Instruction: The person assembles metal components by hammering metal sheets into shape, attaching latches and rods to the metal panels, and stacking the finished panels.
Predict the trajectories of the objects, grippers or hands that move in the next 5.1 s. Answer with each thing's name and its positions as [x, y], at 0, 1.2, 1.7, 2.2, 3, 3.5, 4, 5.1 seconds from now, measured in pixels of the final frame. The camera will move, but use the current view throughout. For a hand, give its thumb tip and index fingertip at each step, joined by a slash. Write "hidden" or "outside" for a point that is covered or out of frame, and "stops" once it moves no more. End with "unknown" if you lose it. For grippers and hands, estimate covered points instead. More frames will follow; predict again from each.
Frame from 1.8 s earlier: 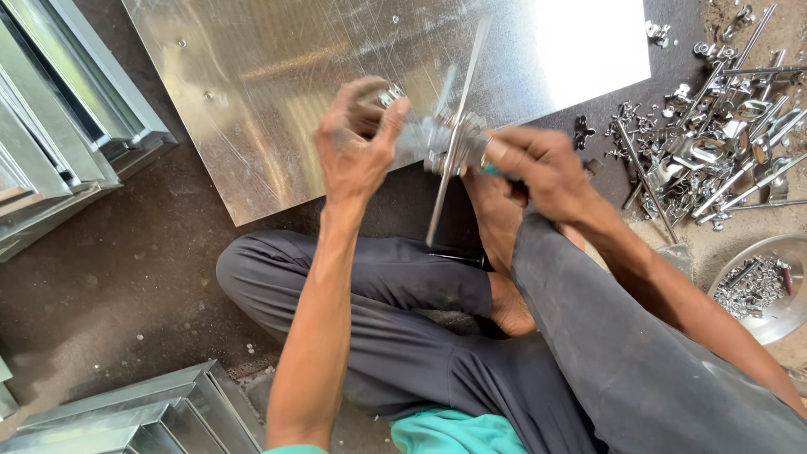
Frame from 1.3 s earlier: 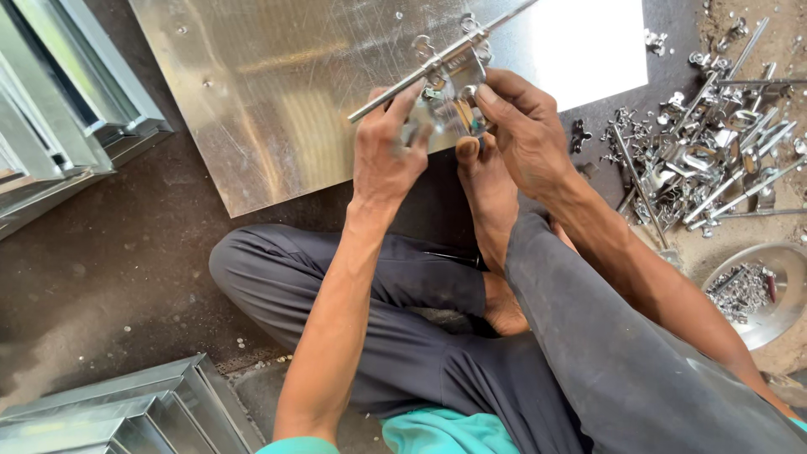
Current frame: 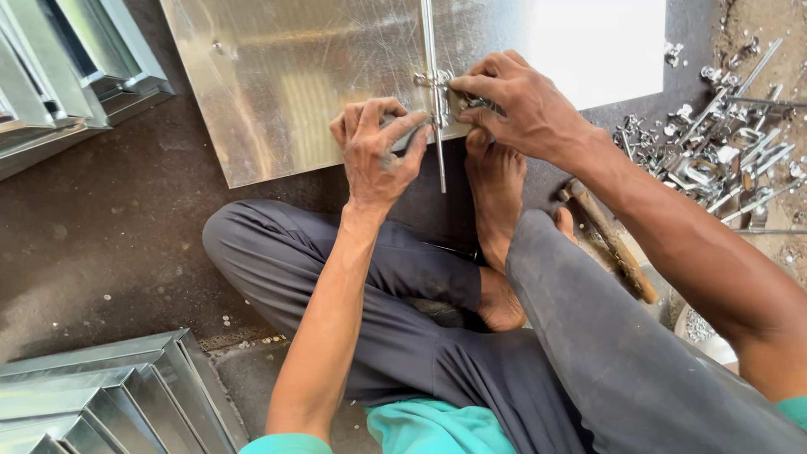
latch rod with hasp: [436, 91] [428, 96] [440, 99] [428, 106] stops
black marker with white end: hidden hidden hidden [469, 126] [450, 131] [440, 127] [472, 34] [497, 20]
small metal rod bracket: [431, 79] [439, 113] [449, 122] [422, 129] stops
small metal rod bracket: hidden [420, 5] [434, 25] hidden hidden hidden hidden [402, 34]
left hand: [428, 133]/[425, 118] [416, 10]/outside [444, 119]/outside unknown
right hand: [465, 123]/[453, 89] [522, 68]/[517, 32] unknown

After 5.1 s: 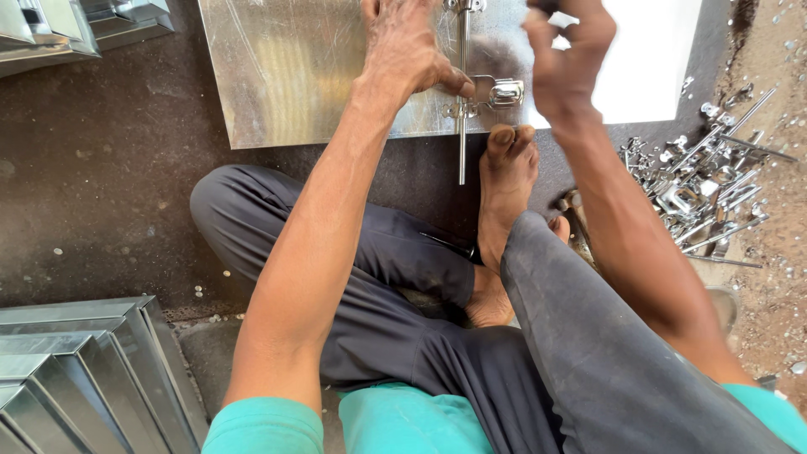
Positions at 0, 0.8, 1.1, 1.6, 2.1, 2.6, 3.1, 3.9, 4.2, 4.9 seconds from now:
shiny sheet metal panel: [448, 48] [448, 48] [448, 48] [448, 48] [448, 48] [448, 48] [448, 48] [466, 63] [475, 57] [477, 54]
latch rod with hasp: [464, 88] [459, 90] [458, 91] [458, 91] [458, 91] [426, 144] [393, 171] [414, 175] stops
black marker with white end: [552, 15] [531, 89] [520, 107] [522, 96] [570, 139] [525, 119] [577, 149] hidden hidden hidden
small metal latch staple: [507, 92] [507, 92] [497, 88] [494, 93] [495, 92] [503, 90] [529, 112] [564, 141] stops
small metal rod bracket: [462, 111] [462, 111] hidden hidden hidden [470, 152] [447, 167] [442, 162] stops
small metal rod bracket: [465, 5] [465, 5] [465, 5] [465, 5] [465, 5] [390, 136] hidden hidden hidden hidden
left hand: [470, 96]/outside [418, 56]/[421, 58] [491, 109]/[490, 79] [491, 115]/[487, 89] [487, 95]/[471, 24] [419, 179]/[464, 140] [416, 177]/[443, 152] [362, 138]/[369, 141] [371, 144]/[378, 143] [375, 134]/[380, 130]
right hand: [532, 10]/[526, 9] [516, 92]/[516, 79] [516, 113]/[521, 97] [516, 99]/[518, 87] [564, 146]/[561, 143] [508, 109]/[515, 100] [583, 133]/[588, 136] [634, 113]/[622, 129] [634, 116]/[624, 131] [646, 108]/[635, 113]

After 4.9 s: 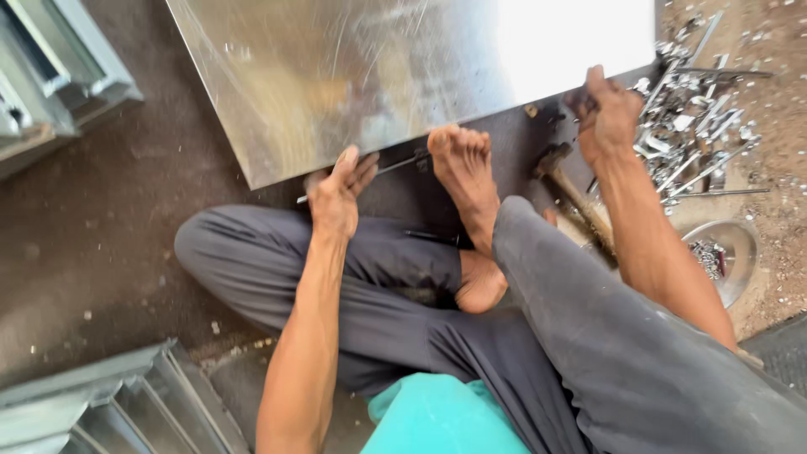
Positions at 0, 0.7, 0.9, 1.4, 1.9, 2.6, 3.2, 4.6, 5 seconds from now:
shiny sheet metal panel: [422, 57] [421, 59] [421, 59] [421, 59] [421, 59] [398, 51] [454, 46] stops
wooden-handled hammer: [576, 202] [569, 197] [579, 201] [552, 163] [556, 133] [648, 44] [588, 104] [574, 151] [574, 153]
flat-headed steel punch: [432, 236] [424, 225] [392, 182] [441, 86] [437, 75] [419, 84] [433, 97] [467, 92] [464, 83]
left hand: [347, 154]/[353, 149] [409, 243]/[417, 227] [392, 178]/[396, 171] [442, 99]/[447, 89] [440, 89]/[442, 74] [428, 90]/[428, 80] [437, 105]/[439, 95] [467, 104]/[469, 87] [470, 98]/[472, 84]
right hand: [601, 64]/[593, 71] [565, 221]/[594, 195] [584, 229]/[601, 221] [580, 225]/[578, 201] [587, 200]/[579, 177] [620, 35]/[641, 40] [591, 140]/[594, 149] [592, 213]/[596, 190] [580, 215]/[587, 195]

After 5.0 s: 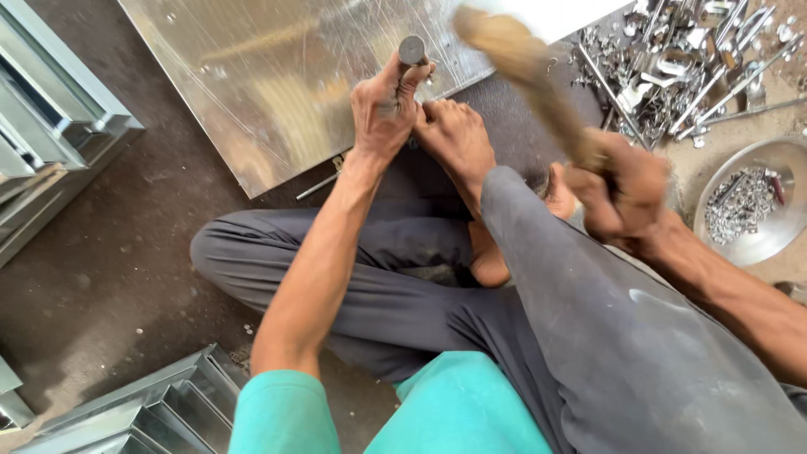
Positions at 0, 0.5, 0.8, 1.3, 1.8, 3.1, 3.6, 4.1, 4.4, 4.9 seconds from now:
shiny sheet metal panel: [366, 38] [366, 38] [366, 38] [366, 38] [366, 38] [366, 38] [340, 25] [341, 51] stops
wooden-handled hammer: [549, 101] [534, 100] [515, 90] [595, 33] [623, 43] [554, 98] outside [494, 26] [396, 58] outside
flat-headed steel punch: [411, 55] [388, 56] [401, 6] [438, 19] [442, 16] [464, 49] [152, 152] [134, 147] [261, 18] [345, 0]
left hand: [426, 68]/[424, 53] [403, 65]/[401, 53] [417, 9]/outside [442, 35]/[436, 2] [446, 34]/[441, 20] [468, 53]/[466, 41] [149, 149]/[126, 152] [163, 148]/[164, 138] [278, 15]/outside [354, 18]/[345, 1]
right hand: [564, 169]/[571, 146] [558, 158]/[563, 137] [538, 136]/[545, 131] [590, 119]/[591, 129] [607, 133]/[603, 129] [565, 171]/[568, 154] outside [544, 88]/[552, 79] [466, 115]/[469, 88] [531, 73]/[524, 61]

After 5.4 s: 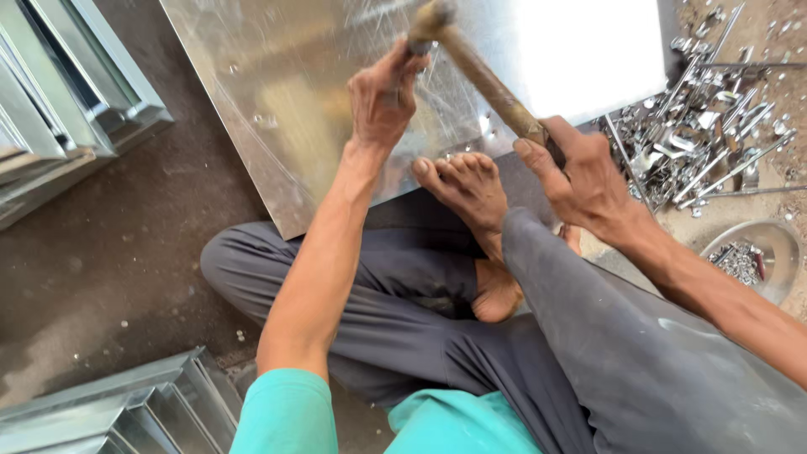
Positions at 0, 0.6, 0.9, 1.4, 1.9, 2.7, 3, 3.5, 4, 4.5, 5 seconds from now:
latch rod with hasp: hidden hidden hidden hidden [372, 187] [338, 200] [320, 202] [289, 188] [286, 192] [277, 177] [277, 177]
wooden-handled hammer: [489, 86] [674, 57] [593, 69] [571, 207] [541, 220] stops
flat-headed steel punch: [419, 45] [437, 28] [431, 27] [413, 214] [423, 234] stops
small metal latch staple: hidden hidden hidden hidden [540, 120] [540, 120] [540, 120] [540, 120] [482, 120] [430, 120] [441, 122]
left hand: [419, 58]/[414, 43] [440, 45]/[434, 23] [437, 41]/[434, 32] [413, 223]/[408, 209] [387, 163]/[359, 129] [326, 208]/[324, 182] [316, 210]/[310, 182] [239, 212]/[243, 200] [323, 191]/[319, 173] [410, 148]/[412, 125] [422, 152]/[418, 129]
right hand: [539, 140]/[542, 133] [602, 131]/[592, 140] [562, 150]/[560, 150] [594, 239]/[604, 221] [565, 106]/[559, 80] [611, 71]/[614, 71] [608, 79]/[606, 76] [549, 109]/[547, 111] [468, 145]/[465, 142] [425, 142]/[427, 133] [435, 137]/[430, 131]

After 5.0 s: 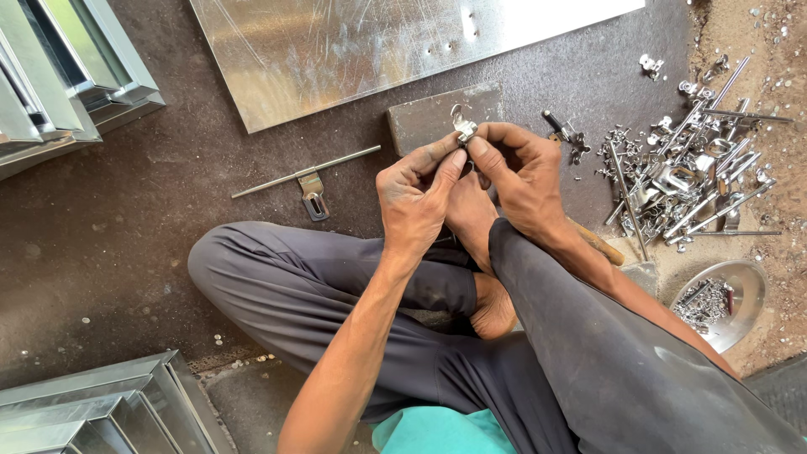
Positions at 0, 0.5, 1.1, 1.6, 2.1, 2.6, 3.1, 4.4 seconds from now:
shiny sheet metal panel: [385, 25] [385, 25] [385, 25] [385, 25] [385, 25] outside outside outside
small metal latch staple: [464, 129] [465, 138] [464, 60] [448, 34] [443, 42] [457, 25] hidden hidden
rectangular iron block: [441, 119] [441, 119] [441, 119] [441, 119] [441, 119] [441, 119] [441, 119] [478, 79]
left hand: [459, 158]/[457, 134] [462, 157]/[458, 139] [451, 65]/[458, 48] [434, 28]/[442, 20] [345, 24]/[287, 11] [265, 19]/[246, 54] [573, 56]/[539, 99] outside
right hand: [476, 145]/[469, 138] [481, 137]/[476, 125] [486, 44]/[490, 22] [463, 28]/[469, 21] [455, 50]/[459, 17] [434, 67]/[460, 19] outside [445, 109]/[492, 59]

